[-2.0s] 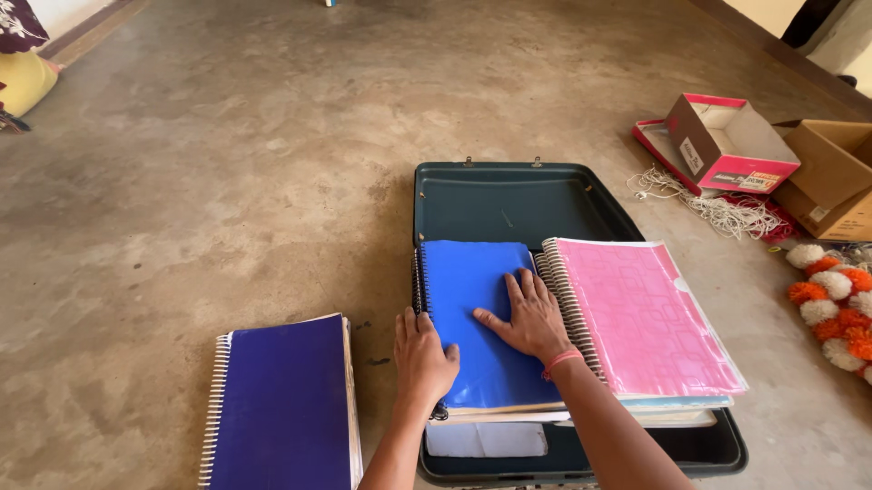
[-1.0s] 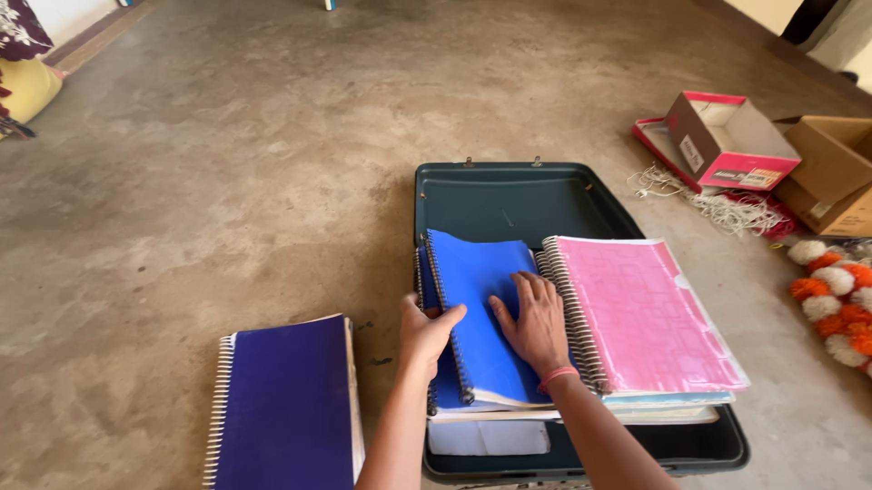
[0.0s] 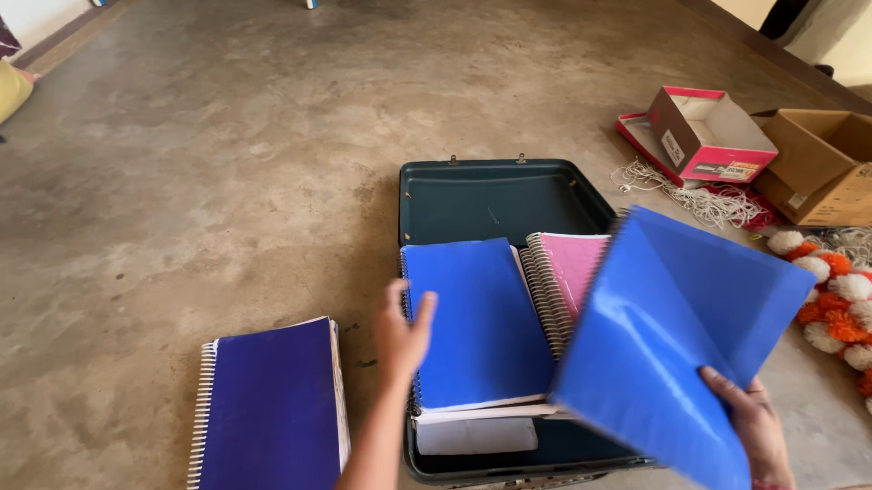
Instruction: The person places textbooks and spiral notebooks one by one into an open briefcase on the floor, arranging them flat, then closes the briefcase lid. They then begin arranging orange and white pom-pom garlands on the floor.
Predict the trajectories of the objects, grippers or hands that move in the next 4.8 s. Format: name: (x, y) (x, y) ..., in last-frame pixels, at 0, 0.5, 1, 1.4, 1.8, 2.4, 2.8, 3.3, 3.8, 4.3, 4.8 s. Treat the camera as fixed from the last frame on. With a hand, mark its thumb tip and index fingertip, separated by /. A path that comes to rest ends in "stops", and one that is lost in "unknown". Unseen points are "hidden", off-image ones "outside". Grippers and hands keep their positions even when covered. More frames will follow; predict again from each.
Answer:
blue notebook with black spiral: (681, 347) (683, 342) (677, 340) (688, 333) (541, 318) (485, 323) (481, 321) (485, 319) (478, 324) stops
second blue notebook with black spiral: (474, 324) (482, 333) (482, 330) (484, 328) (433, 290) hidden hidden hidden hidden hidden hidden
dark purple spiral notebook: (268, 408) (268, 408) (268, 408) (268, 408) (268, 408) (268, 408) (268, 408) (268, 408) (268, 408) (279, 424) (288, 425)
left hand: (432, 295)/(405, 281) (427, 311)/(397, 278) (429, 320)/(404, 304) (422, 312)/(394, 299) (449, 327)/(443, 299) (424, 338)/(408, 312) (444, 323)/(408, 287) (443, 325)/(411, 289) (366, 349)/(344, 333) (238, 441)/(193, 430) (251, 440)/(233, 428)
right hand: (708, 371)/(701, 360) (719, 360)/(710, 352) (711, 358)/(700, 350) (722, 351)/(712, 341) (581, 317)/(572, 300) (515, 324)/(540, 265) (472, 340)/(500, 291) (471, 346)/(502, 294) (458, 342)/(474, 311) (326, 477)/(354, 428) (334, 469)/(351, 452)

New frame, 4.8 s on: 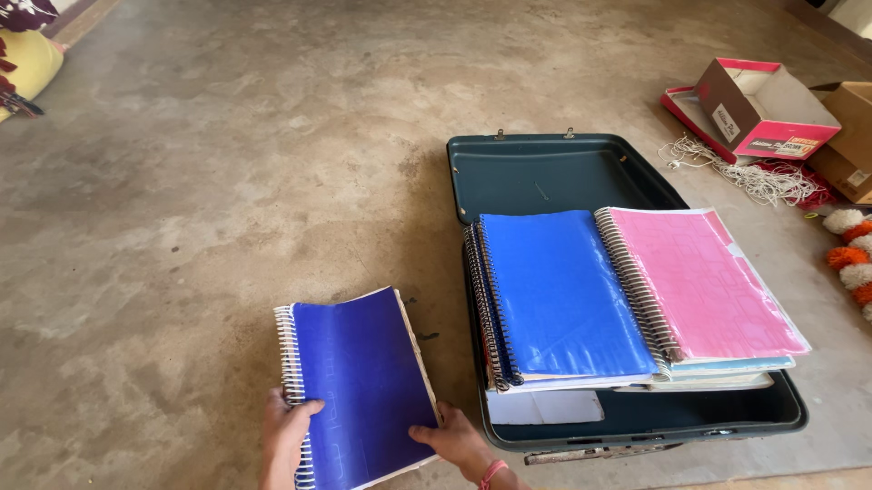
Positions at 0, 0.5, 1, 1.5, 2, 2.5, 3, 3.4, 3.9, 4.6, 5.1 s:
dark purple spiral notebook: (357, 388) (351, 365) (399, 333) (537, 305) (560, 290) (561, 283) (562, 288) (568, 286) (589, 282) (592, 288) (608, 277)
left hand: (320, 402)/(302, 391) (337, 387)/(325, 341) (340, 355)/(328, 307) (467, 294)/(447, 250) (505, 290)/(477, 261) (515, 289)/(500, 246) (527, 294)/(505, 261) (526, 294)/(505, 261) (528, 292)/(512, 261) (533, 289)/(511, 257) (369, 331)/(315, 326)
right hand: (408, 430)/(418, 415) (403, 396)/(433, 371) (459, 371)/(450, 342) (581, 312)/(577, 286) (602, 301)/(630, 255) (596, 294)/(610, 256) (550, 308)/(570, 263) (550, 306)/(571, 260) (553, 305)/(576, 261) (553, 304)/(575, 260) (512, 340)/(518, 281)

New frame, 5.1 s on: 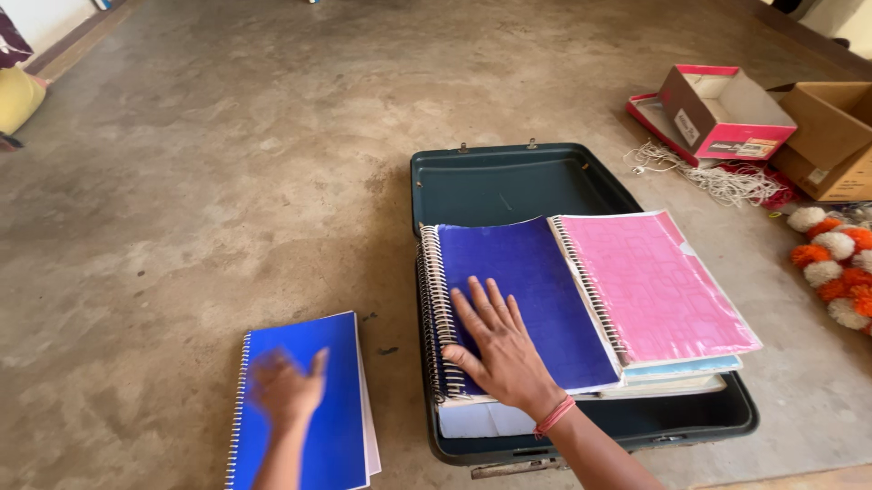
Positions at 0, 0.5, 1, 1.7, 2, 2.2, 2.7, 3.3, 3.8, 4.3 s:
glossy blue notebook with white spiral: (300, 406) (306, 387) (305, 371) (501, 282) (607, 308) (660, 305) (658, 287) stops
left hand: (324, 348)/(271, 345) (293, 402)/(259, 403) (286, 369)/(259, 342) (466, 292)/(447, 234) (549, 296)/(536, 254) (594, 303)/(584, 281) (604, 286)/(576, 252) (593, 281)/(579, 255) (593, 275)/(588, 270) (573, 284)/(575, 270)
right hand: (444, 356)/(456, 295) (434, 354)/(440, 304) (468, 317)/(462, 302) (564, 306)/(534, 286) (645, 301)/(638, 275) (695, 287)/(688, 263) (689, 273)/(682, 260) (619, 281)/(620, 246) (591, 272)/(588, 247) (565, 281)/(570, 250)

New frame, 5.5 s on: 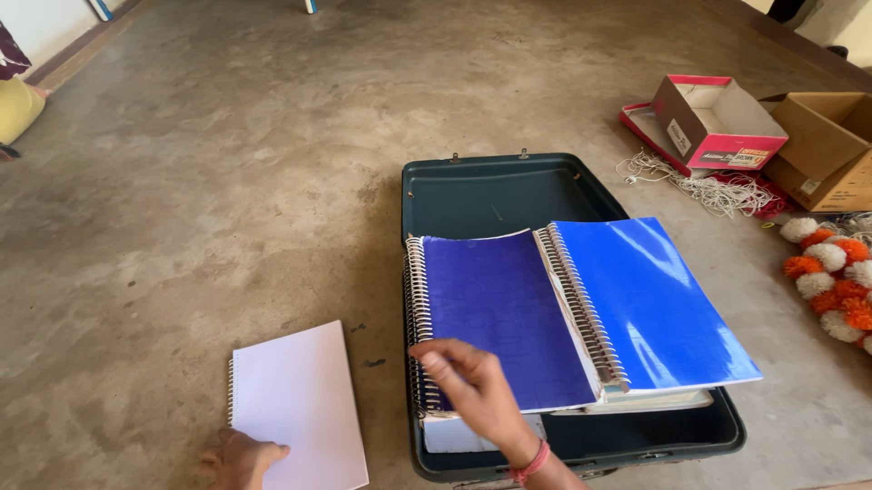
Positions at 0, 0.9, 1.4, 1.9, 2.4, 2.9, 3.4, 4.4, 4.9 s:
white spiral notebook: (296, 411) (310, 390) (353, 315) (518, 315) (509, 318) (510, 319) (501, 319) (498, 314) (494, 318)
left hand: (287, 438)/(245, 437) (283, 395)/(265, 382) (289, 359)/(283, 308) (457, 306)/(435, 277) (453, 315)/(426, 286) (461, 311)/(427, 276) (458, 312)/(431, 279) (463, 298)/(408, 256) (425, 320)/(424, 316)
right hand: (426, 355)/(414, 348) (348, 424)/(357, 394) (440, 349)/(449, 295) (553, 288)/(559, 286) (552, 298)/(562, 290) (490, 330)/(510, 284) (489, 332)/(509, 282) (615, 280)/(602, 266) (618, 305)/(647, 274)

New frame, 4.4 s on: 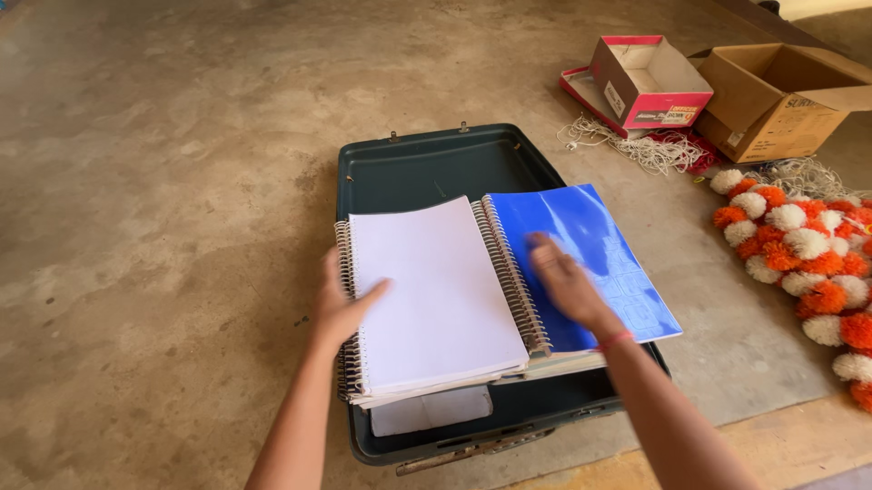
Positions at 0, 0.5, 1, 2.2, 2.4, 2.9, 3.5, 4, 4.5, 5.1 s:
dark green briefcase: (477, 278) (477, 278) (477, 278) (477, 278) (477, 278) (477, 278) (465, 175) (468, 163) (510, 213) (512, 180)
left hand: (391, 284)/(335, 245) (353, 310)/(359, 304) (354, 304)/(363, 302) (328, 315)/(346, 317) (305, 254)/(325, 267) (354, 195)/(374, 217) (324, 184)/(334, 192) (344, 198)/(333, 183) (348, 199)/(340, 197) (341, 190)/(341, 187)
right hand: (540, 251)/(531, 237) (548, 275)/(576, 240) (602, 253)/(622, 233) (688, 314)/(663, 329) (702, 261)/(666, 279) (581, 158)/(587, 189) (607, 137)/(573, 160) (587, 170)/(588, 157) (613, 187)/(605, 181) (620, 149)/(602, 156)

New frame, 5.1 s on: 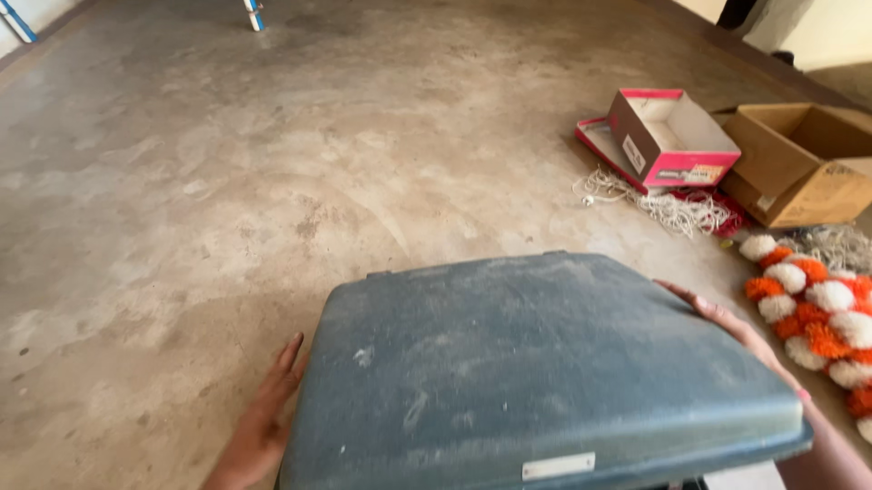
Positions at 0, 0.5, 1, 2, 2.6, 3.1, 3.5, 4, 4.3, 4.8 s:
dark green briefcase: (531, 381) (519, 380) (508, 378) (500, 391) (492, 387) (490, 403) (495, 400) (486, 369) (502, 372) (492, 366)
left hand: (275, 373)/(285, 342) (365, 412)/(323, 355) (353, 412)/(322, 391) (346, 428)/(329, 395) (355, 449)/(294, 435) outside/(304, 474) outside/(336, 485) (350, 482)/(322, 442) (311, 462)/(269, 436) (350, 442)/(314, 419)
right hand: (688, 302)/(653, 289) (683, 346)/(658, 314) (683, 341)/(676, 362) (661, 359)/(660, 372) (648, 369)/(675, 351) (648, 425)/(692, 383) (701, 426)/(702, 409) (683, 450)/(690, 439) (707, 421)/(704, 399) (665, 443)/(681, 392)

